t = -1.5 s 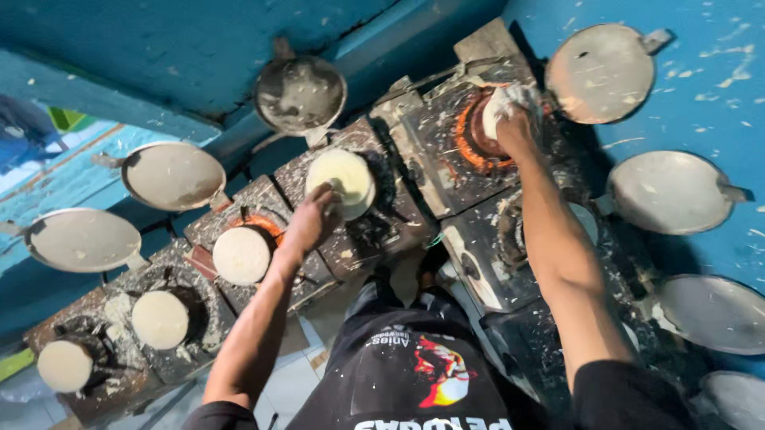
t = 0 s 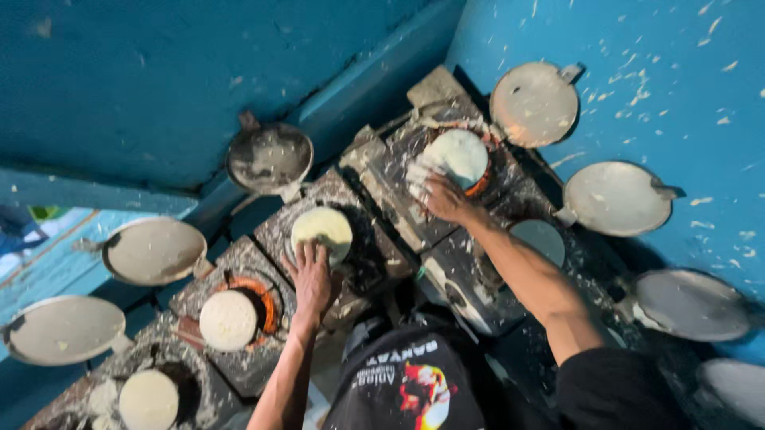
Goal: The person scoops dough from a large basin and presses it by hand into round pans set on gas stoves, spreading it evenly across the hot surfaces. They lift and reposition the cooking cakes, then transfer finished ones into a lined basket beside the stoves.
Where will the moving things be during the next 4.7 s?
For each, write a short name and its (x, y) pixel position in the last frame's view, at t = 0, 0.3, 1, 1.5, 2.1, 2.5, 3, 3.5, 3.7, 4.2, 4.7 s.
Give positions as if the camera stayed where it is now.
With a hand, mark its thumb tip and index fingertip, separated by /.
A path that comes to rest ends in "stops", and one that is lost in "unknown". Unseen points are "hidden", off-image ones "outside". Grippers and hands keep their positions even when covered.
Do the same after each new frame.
lump of white dough: (428, 171) (449, 149) (426, 186) (452, 219) (313, 223) (330, 224) (330, 217) (323, 213) (311, 240) (307, 226) (346, 204)
stack of thin round pancakes: (322, 234) (320, 236) (318, 230) (313, 227) (226, 308) (227, 312) (230, 309) stops
left hand: (336, 272)/(323, 245) (335, 272)/(322, 249) (348, 242)/(323, 234) (318, 244)/(311, 237) (238, 331)/(229, 311) (247, 347)/(234, 327) (250, 340)/(237, 323) (256, 333)/(240, 319) (257, 334)/(240, 320) (250, 311)/(242, 309) (275, 302)/(239, 302)
right hand: (418, 187)/(410, 177) (437, 159)/(432, 142) (437, 174)/(429, 162) (464, 189)/(443, 191) (305, 230)/(299, 221) (321, 239)/(322, 220) (319, 229)/(314, 204) (308, 232)/(305, 212) (298, 254)/(295, 235) (298, 225)/(296, 210) (349, 167)/(337, 175)

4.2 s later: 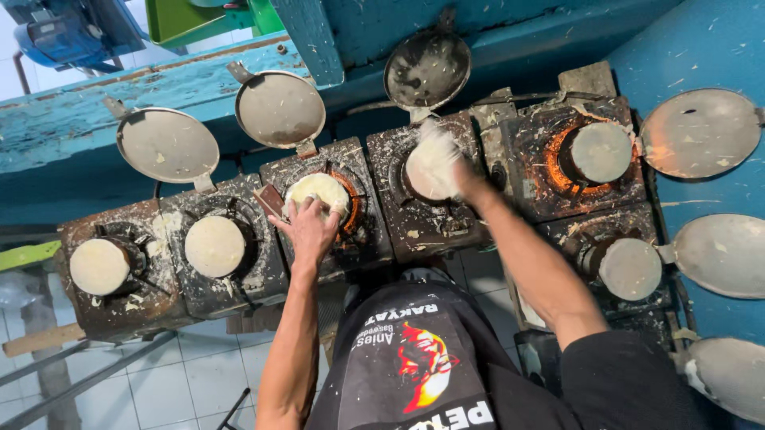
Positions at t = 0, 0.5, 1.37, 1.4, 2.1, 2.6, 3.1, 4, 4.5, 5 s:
lump of white dough: (435, 155) (477, 152) (376, 188) (357, 198) (327, 184) (332, 187) (315, 203) (266, 223) (322, 205) (327, 244)
stack of thin round pancakes: (317, 198) (316, 201) (242, 186) (229, 187) (221, 241) (219, 239) (221, 235) (218, 235) (214, 237) (190, 240)
left hand: (336, 213)/(325, 208) (356, 216)/(325, 201) (236, 196)/(231, 189) (230, 202)/(223, 193) (226, 280)/(228, 260) (235, 272)/(228, 246) (239, 265)/(230, 244) (237, 242)/(227, 235) (244, 244)/(222, 236) (189, 241)/(186, 235)
right hand: (431, 150)/(428, 136) (505, 116)/(481, 120) (373, 181)/(367, 178) (356, 190)/(351, 186) (310, 198)/(310, 167) (324, 192)/(318, 183) (303, 221)/(314, 218) (262, 229)/(255, 211) (335, 173)/(314, 174) (328, 220)/(313, 222)

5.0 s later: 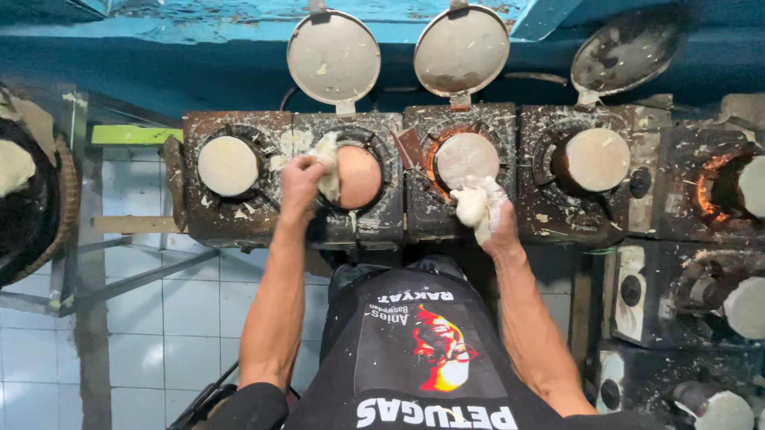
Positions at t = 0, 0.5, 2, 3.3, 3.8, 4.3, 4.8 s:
lump of white dough: (476, 205) (350, 153) (343, 166) (412, 193) (327, 191) (251, 208) (247, 209)
stack of thin round pancakes: (326, 165) (224, 160) (231, 161) (234, 162) (163, 138) outside outside
left hand: (328, 165)/(322, 158) (233, 188)/(228, 167) (243, 195)/(239, 174) (249, 202)/(242, 177) (141, 148)/(151, 139) outside outside
right hand: (489, 182)/(463, 179) (337, 173)/(331, 154) (333, 164)/(341, 151) (431, 180)/(406, 171) (341, 168)/(322, 162) (258, 184)/(240, 183) (250, 189)/(241, 182)

